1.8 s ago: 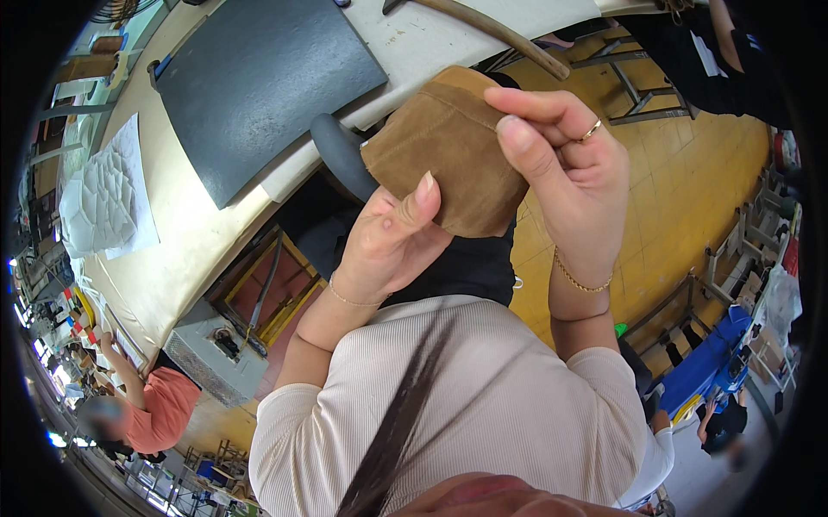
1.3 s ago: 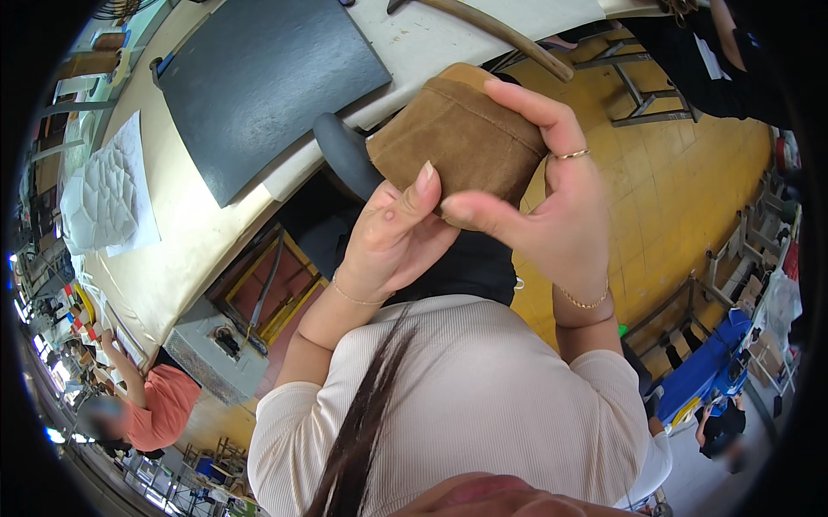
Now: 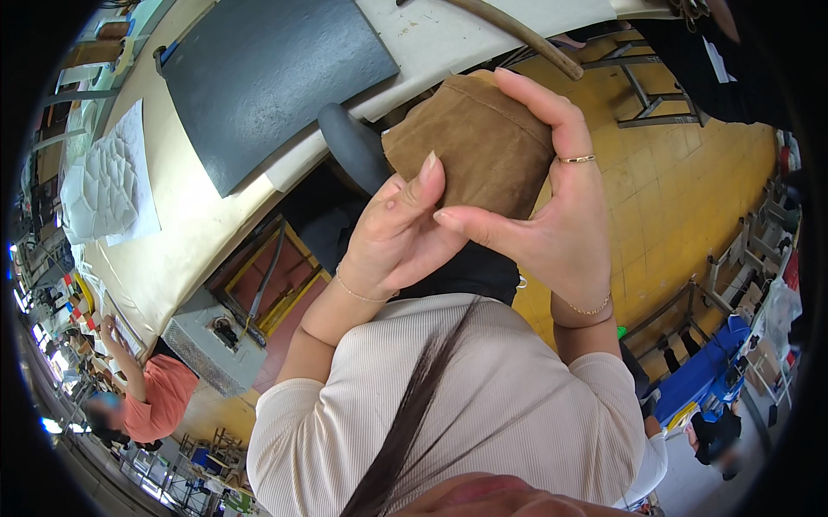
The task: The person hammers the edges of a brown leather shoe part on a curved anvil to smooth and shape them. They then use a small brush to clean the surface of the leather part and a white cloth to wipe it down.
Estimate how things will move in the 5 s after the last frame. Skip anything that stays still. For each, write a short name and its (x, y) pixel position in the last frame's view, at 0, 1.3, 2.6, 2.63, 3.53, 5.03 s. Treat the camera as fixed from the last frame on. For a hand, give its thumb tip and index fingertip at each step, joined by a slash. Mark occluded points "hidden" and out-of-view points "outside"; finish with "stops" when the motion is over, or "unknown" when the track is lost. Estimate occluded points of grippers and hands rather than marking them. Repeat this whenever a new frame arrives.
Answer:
brown suede shoe upper: (471, 146) (463, 166) (468, 179) (467, 178) (467, 161) (459, 249)
left hand: (420, 157)/(473, 124) (457, 224)/(486, 157) (463, 238)/(490, 176) (463, 238)/(491, 175) (470, 222)/(494, 163) (285, 210)/(320, 229)
right hand: (449, 209)/(496, 78) (520, 180)/(525, 151) (525, 207)/(545, 172) (521, 204)/(543, 169) (523, 189)/(539, 149) (572, 166)/(512, 149)

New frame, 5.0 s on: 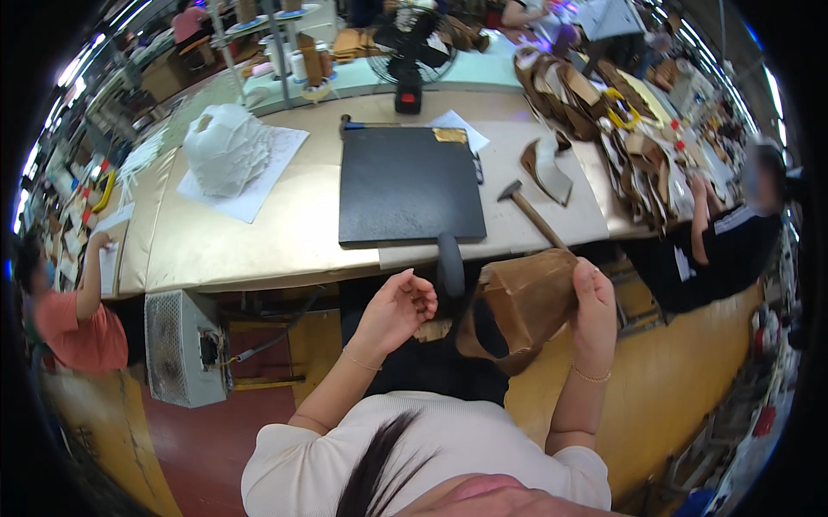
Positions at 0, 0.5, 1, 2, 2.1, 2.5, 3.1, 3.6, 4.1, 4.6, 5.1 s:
brown suede shoe upper: (520, 308) (559, 247) (610, 282) (575, 285) (571, 289) (541, 268) (481, 151) (492, 94) (499, 130) stops
bunch of brown suede shoe uppers: hidden hidden hidden hidden hidden hidden hidden hidden hidden (491, 50) (564, 81)
left hand: (406, 268)/(424, 289) (326, 225)/(311, 217) (313, 223)/(306, 220) (299, 228)/(295, 223) (298, 232)/(294, 225) (315, 235)/(307, 226) (334, 238)/(323, 227) (331, 247)/(328, 232) (323, 247)/(319, 236) (321, 245)/(317, 234) (321, 237)/(318, 224)
right hand: (578, 262)/(555, 261) (602, 251)/(581, 262) (624, 284)/(610, 292) (590, 306)/(589, 310) (583, 309)/(585, 311) (559, 296)/(560, 289) (537, 154)/(546, 149) (517, 132)/(523, 123) (510, 40)/(512, 32) (519, 42)/(521, 35) (571, 4)/(563, 13)

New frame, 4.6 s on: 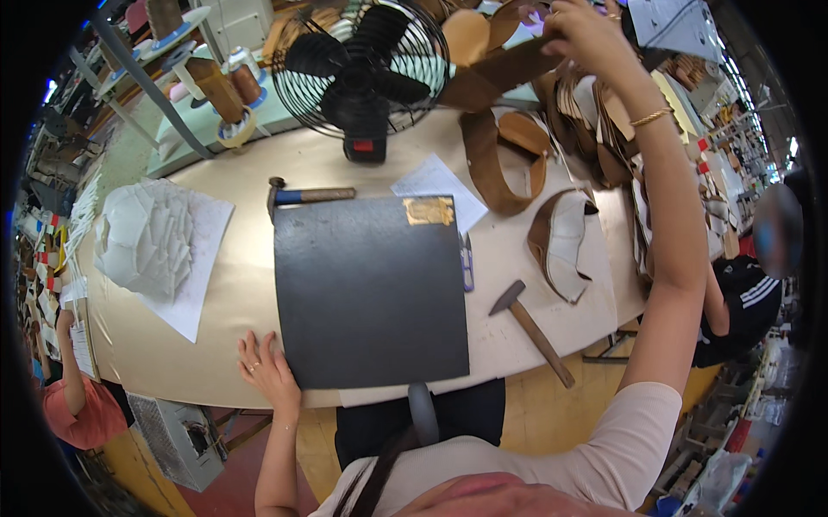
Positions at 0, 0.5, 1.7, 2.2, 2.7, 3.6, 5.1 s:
bunch of brown suede shoe uppers: (498, 58) (614, 138) (521, 164) stops
brown shoe upper with white lining: (560, 243) (560, 243) (557, 244) (598, 279) (422, 417) (359, 372) (404, 336)
wooden-handled hammer: (533, 330) (533, 330) (533, 330) (533, 330) (533, 330) hidden (486, 282)
left hand: (273, 355)/(267, 336) (272, 343)/(266, 323) (255, 340)/(245, 324) (384, 335)/(400, 321) (401, 400)/(414, 389) (254, 373)/(257, 350) (433, 278)/(435, 274)
right hand: (548, 49)/(552, 37) (658, 13)/(640, 22) (548, 222)/(573, 204) (594, 324)/(598, 277) (475, 450)/(462, 410) (447, 330)/(436, 304) (486, 288)/(484, 262)

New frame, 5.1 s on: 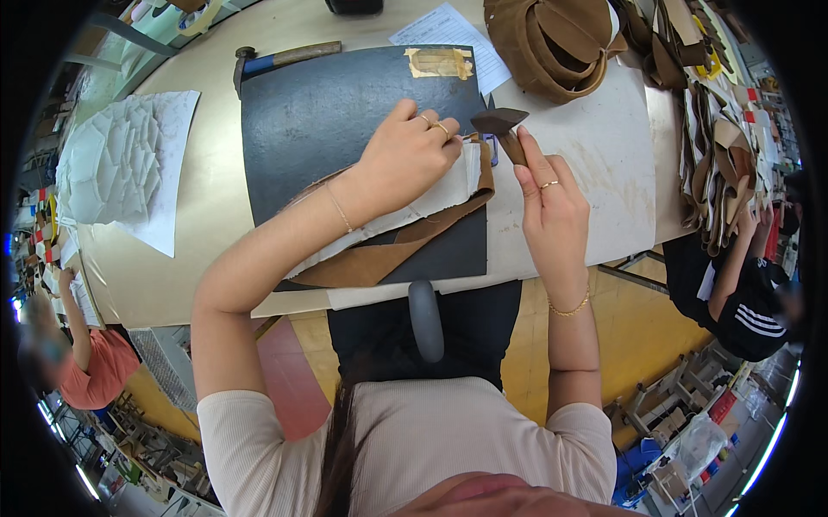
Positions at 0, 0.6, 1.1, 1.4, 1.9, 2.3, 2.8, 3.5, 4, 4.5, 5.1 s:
brown shoe upper with white lining: (408, 222) (406, 221) (395, 220) (394, 216) (388, 214) (383, 216) (374, 217) (370, 215) stops
wooden-handled hammer: (517, 158) (509, 149) (490, 159) (498, 144) (469, 165) (460, 162) (447, 162) (429, 169) (419, 169) (407, 164) (394, 172)
left hand: (445, 150)/(448, 145) (432, 155)/(439, 147) (430, 157)/(431, 148) (419, 156)/(423, 146) (408, 164)/(414, 153) (398, 169)/(403, 158) (385, 174)/(390, 161) (364, 180)/(371, 166) (357, 182)/(362, 170) (356, 186)/(360, 175) (345, 188)/(346, 180)
right hand: (514, 167)/(514, 132) (506, 160)/(508, 128) (493, 167)/(491, 133) (490, 166)/(486, 129) (470, 175)/(465, 142) (461, 175)/(454, 140) (446, 177)/(440, 141) (428, 182)/(418, 148) (415, 185)/(407, 149) (402, 187)/(392, 149) (391, 191)/(378, 157)

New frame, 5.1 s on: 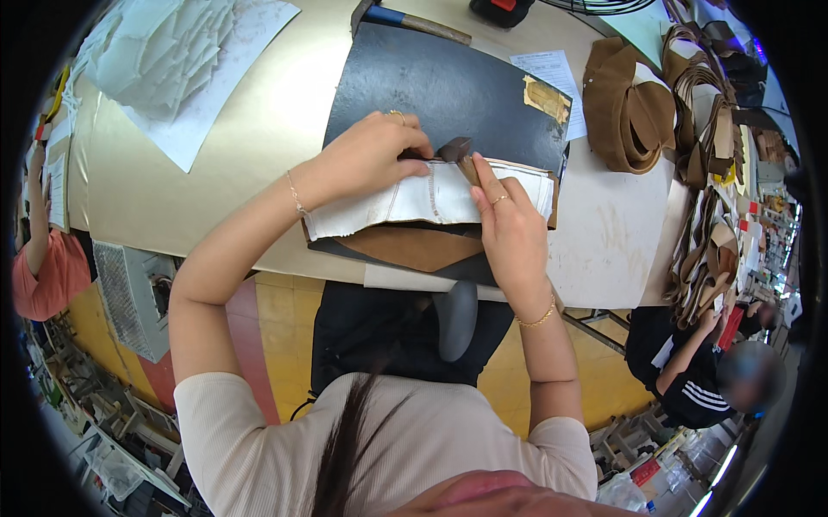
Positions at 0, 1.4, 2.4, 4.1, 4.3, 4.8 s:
brown shoe upper with white lining: (432, 207) (428, 208) (473, 197) (452, 206) (448, 204) (444, 206)
wooden-handled hammer: (472, 174) (462, 173) (509, 173) (466, 181) (450, 191) (442, 185)
left hand: (423, 170)/(423, 163) (393, 186)/(396, 171) (455, 165)/(458, 154) (405, 194)/(406, 183) (399, 192)/(397, 184) (389, 198)/(391, 190)
right hand: (473, 190)/(474, 156) (449, 190)/(453, 151) (513, 185)/(518, 151) (465, 202)/(466, 163) (453, 204)/(450, 169) (445, 204)/(441, 164)

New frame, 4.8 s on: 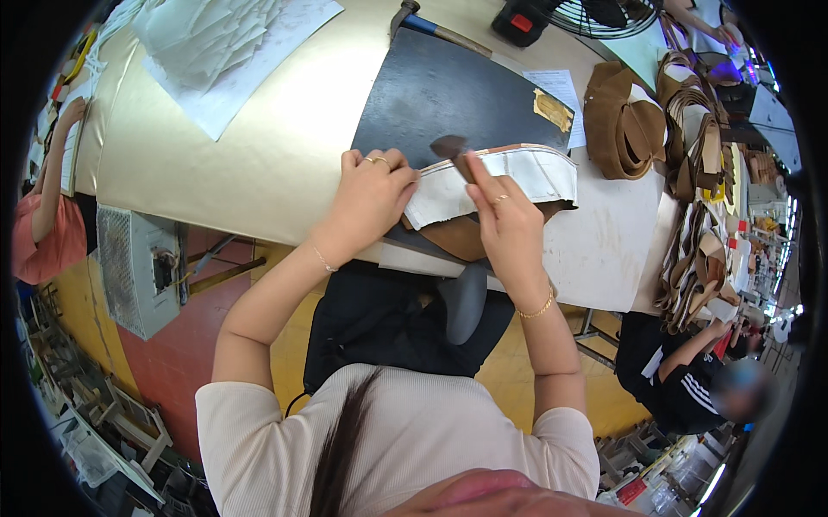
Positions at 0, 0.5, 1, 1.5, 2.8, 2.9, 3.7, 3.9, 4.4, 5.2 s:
brown shoe upper with white lining: (463, 194) (466, 193) (485, 185) (476, 191) (113, 95) (116, 86) stops
wooden-handled hammer: (466, 171) (458, 176) (434, 193) (513, 186) (532, 247) (531, 246) (587, 278) (588, 286) stops
left hand: (412, 184)/(415, 177) (405, 193)/(403, 183) (397, 194)/(394, 189) (405, 191)/(390, 181) (180, 151)/(170, 144) (246, 158)/(228, 145) (242, 158)/(227, 146) (240, 157)/(225, 144) (236, 155)/(222, 145) (230, 157)/(214, 148)
right hand: (467, 188)/(468, 151) (452, 199)/(450, 165) (440, 206)/(433, 170) (512, 196)/(516, 162) (534, 245)/(535, 221) (532, 246)/(534, 221) (576, 265)/(588, 250) (597, 276)/(609, 262) (650, 323)/(670, 323) (643, 303)/(681, 295)

